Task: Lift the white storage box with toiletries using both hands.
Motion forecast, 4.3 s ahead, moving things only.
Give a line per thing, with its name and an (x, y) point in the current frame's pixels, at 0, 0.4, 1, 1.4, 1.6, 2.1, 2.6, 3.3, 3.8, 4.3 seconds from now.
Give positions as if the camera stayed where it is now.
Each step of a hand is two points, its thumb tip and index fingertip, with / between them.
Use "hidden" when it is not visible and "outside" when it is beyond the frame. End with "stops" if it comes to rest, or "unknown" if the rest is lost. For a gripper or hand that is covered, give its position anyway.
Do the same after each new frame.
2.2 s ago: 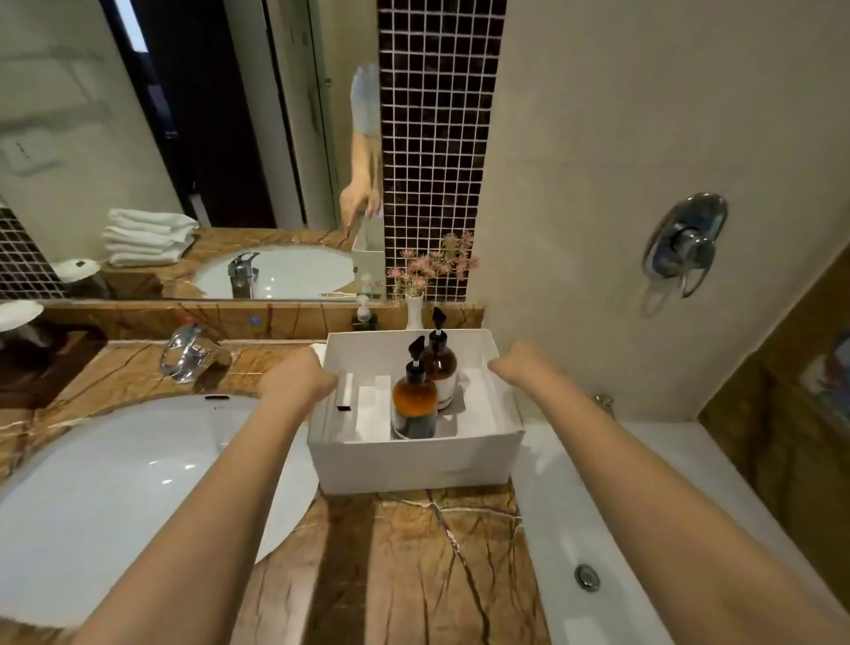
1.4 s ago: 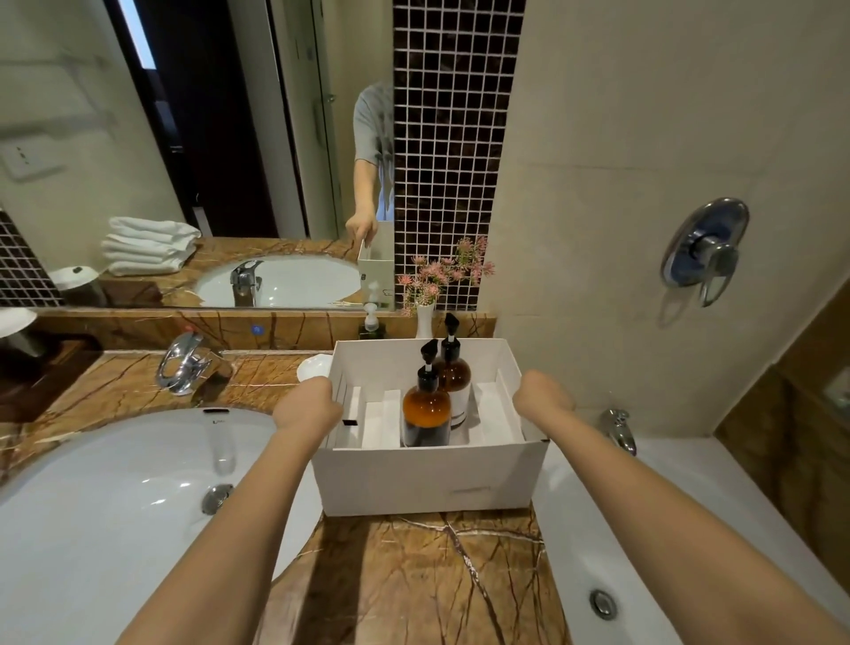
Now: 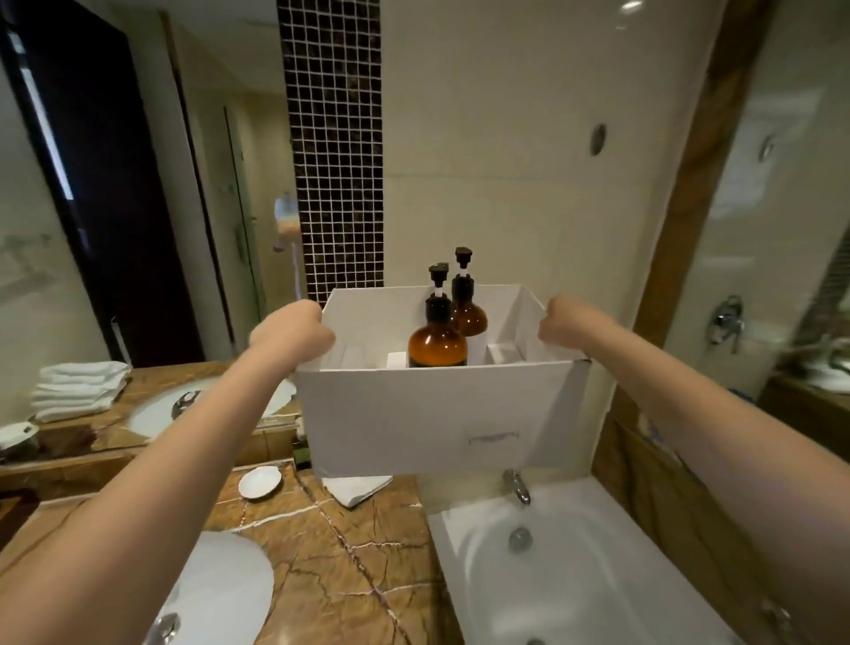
white storage box: (441, 383) (553, 389) outside hidden hidden hidden hidden hidden hidden hidden
amber pump bottle with black label: (437, 348) (557, 349) outside hidden hidden hidden hidden hidden hidden hidden
amber pump bottle with white label: (469, 324) (604, 331) outside hidden hidden hidden hidden hidden hidden hidden
left hand: (313, 334)/(315, 340) (431, 308)/(433, 308) outside unknown
right hand: (545, 324)/(547, 326) (717, 349)/(728, 351) unknown

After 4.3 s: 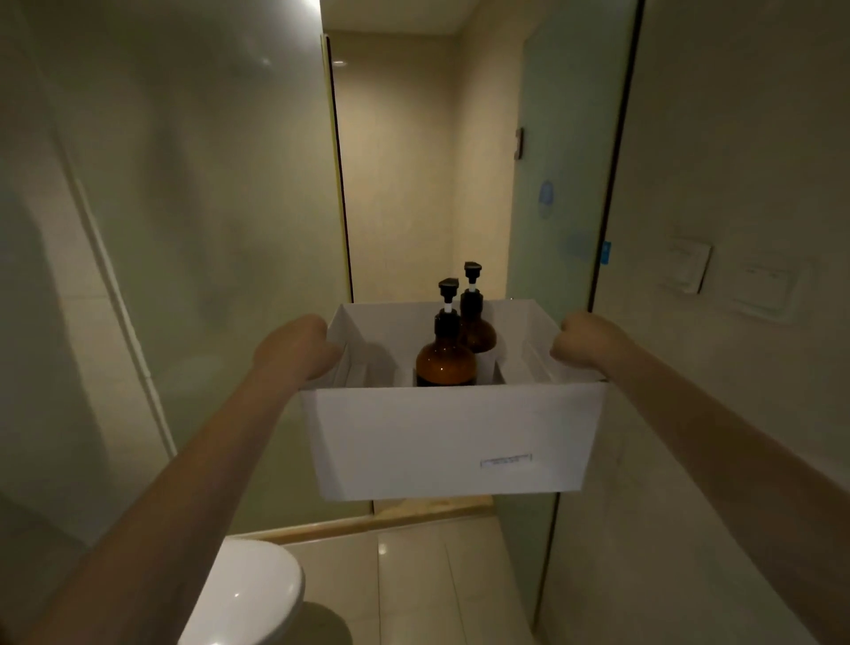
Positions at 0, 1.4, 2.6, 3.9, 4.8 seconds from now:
white storage box: (449, 400) (432, 276) (423, 249) (358, 238) (321, 241)
amber pump bottle with black label: (445, 366) (431, 262) (422, 239) (355, 230) (316, 234)
amber pump bottle with white label: (478, 338) (445, 251) (431, 232) (358, 223) (314, 227)
left hand: (325, 346)/(318, 352) (381, 250)/(380, 250) (389, 234)/(388, 235) (332, 230)/(336, 229) (310, 235)/(315, 234)
right hand: (558, 347)/(558, 351) (481, 262)/(486, 263) (453, 235)/(455, 237) (371, 225)/(371, 226) (315, 228)/(315, 229)

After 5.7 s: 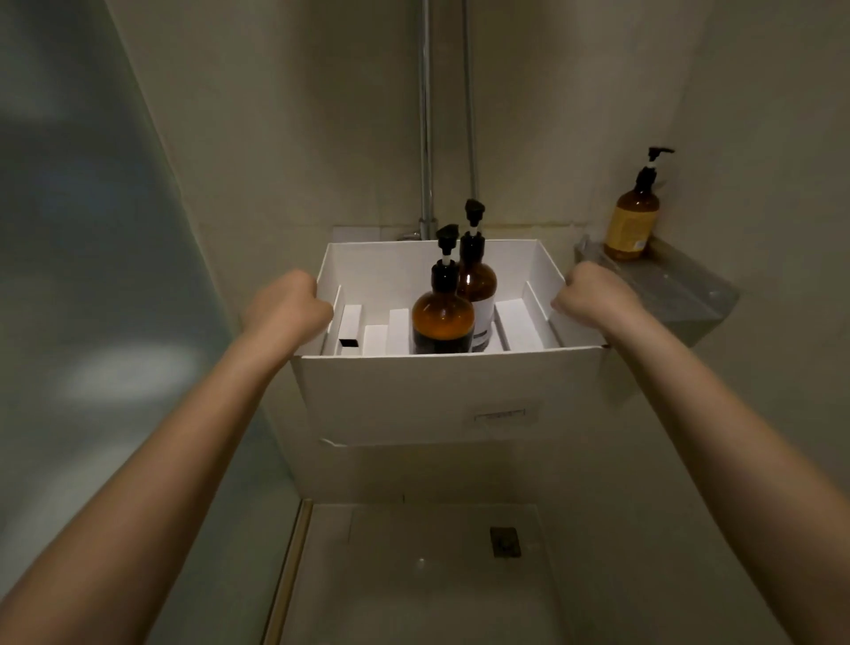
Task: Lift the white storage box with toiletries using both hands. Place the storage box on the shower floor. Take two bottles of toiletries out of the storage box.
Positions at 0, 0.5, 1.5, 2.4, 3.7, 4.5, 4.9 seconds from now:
white storage box: (444, 346) (437, 402) (437, 528) (436, 590) stops
amber pump bottle with black label: (442, 321) (438, 391) (437, 530) (436, 592) (437, 594) (432, 595) (418, 564)
amber pump bottle with white label: (477, 290) (464, 360) (451, 502) (446, 567) (444, 570) (450, 576) (456, 553)
left hand: (305, 309)/(305, 314) (331, 385)/(330, 389) (378, 532)/(377, 535) (389, 595)/(387, 598) (445, 605)/(440, 586) (438, 607)/(431, 586) (424, 573)/(412, 550)
right hand: (563, 294)/(565, 300) (535, 369)/(535, 370) (492, 515)/(496, 520) (480, 583)/(482, 590) (438, 582)/(441, 568) (441, 583)/(446, 568) (450, 564)/(456, 536)

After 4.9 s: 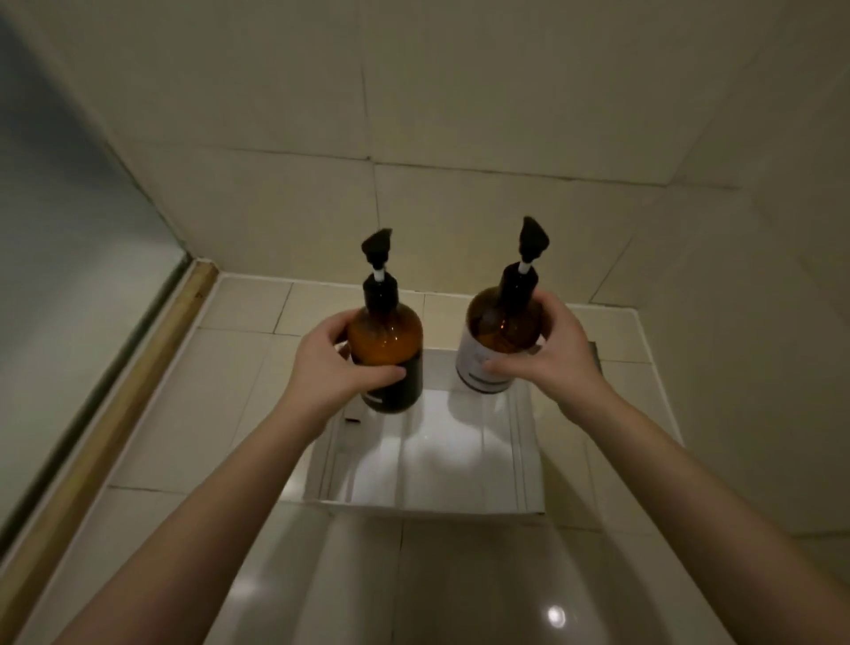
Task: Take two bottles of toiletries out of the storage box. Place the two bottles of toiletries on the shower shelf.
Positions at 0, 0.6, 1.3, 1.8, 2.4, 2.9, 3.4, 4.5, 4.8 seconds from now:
amber pump bottle with black label: (385, 348) (369, 235) hidden hidden hidden hidden hidden hidden hidden
amber pump bottle with white label: (499, 332) (519, 245) hidden hidden hidden hidden hidden hidden hidden
left hand: (400, 372)/(374, 314) (389, 265)/(353, 180) unknown
right hand: (479, 358)/(506, 291) (503, 294)/(518, 196) unknown

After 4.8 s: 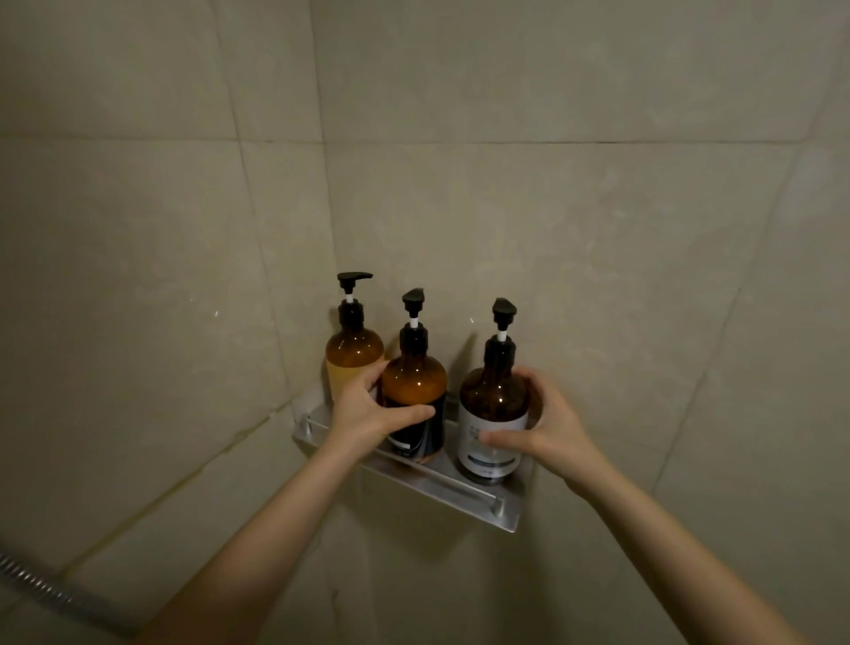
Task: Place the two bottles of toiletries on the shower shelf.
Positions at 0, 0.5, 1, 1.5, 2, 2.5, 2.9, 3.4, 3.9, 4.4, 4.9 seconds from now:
amber pump bottle with black label: (413, 398) (392, 413) (386, 413) (379, 412) (381, 409) (360, 407) stops
left hand: (430, 409)/(407, 361) (416, 372)/(386, 332) (415, 379)/(405, 336) (421, 358)/(403, 331) (421, 359)/(405, 336) (368, 335)/(369, 326) (381, 347)/(341, 302) (376, 347)/(359, 340) (356, 351)/(345, 327) (376, 349)/(357, 326) (360, 355)/(345, 325)
right hand: (476, 437)/(498, 372) (501, 403)/(525, 360) (487, 404)/(508, 352) (484, 395)/(503, 351) (483, 395)/(496, 357) stops

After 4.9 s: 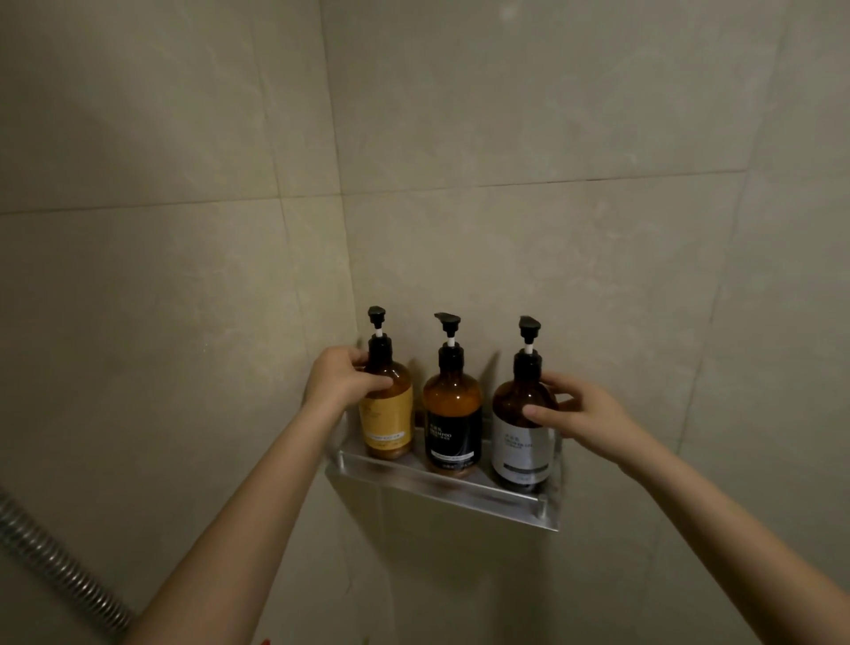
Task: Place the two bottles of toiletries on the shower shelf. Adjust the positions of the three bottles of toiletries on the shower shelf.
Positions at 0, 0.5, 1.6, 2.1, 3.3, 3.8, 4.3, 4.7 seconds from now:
left hand: (390, 383)/(369, 357) (389, 387)/(372, 362) (535, 396)/(524, 386) (537, 396)/(526, 378) (533, 399)/(523, 373) (532, 400)/(522, 376) (435, 378)/(419, 351) (452, 392)/(432, 360)
right hand: (520, 407)/(522, 369) (523, 406)/(521, 370) (517, 322)/(529, 319) (538, 325)/(514, 319) (534, 327)/(528, 324) (533, 325)/(517, 327) (423, 308)/(446, 307) (437, 315)/(435, 316)

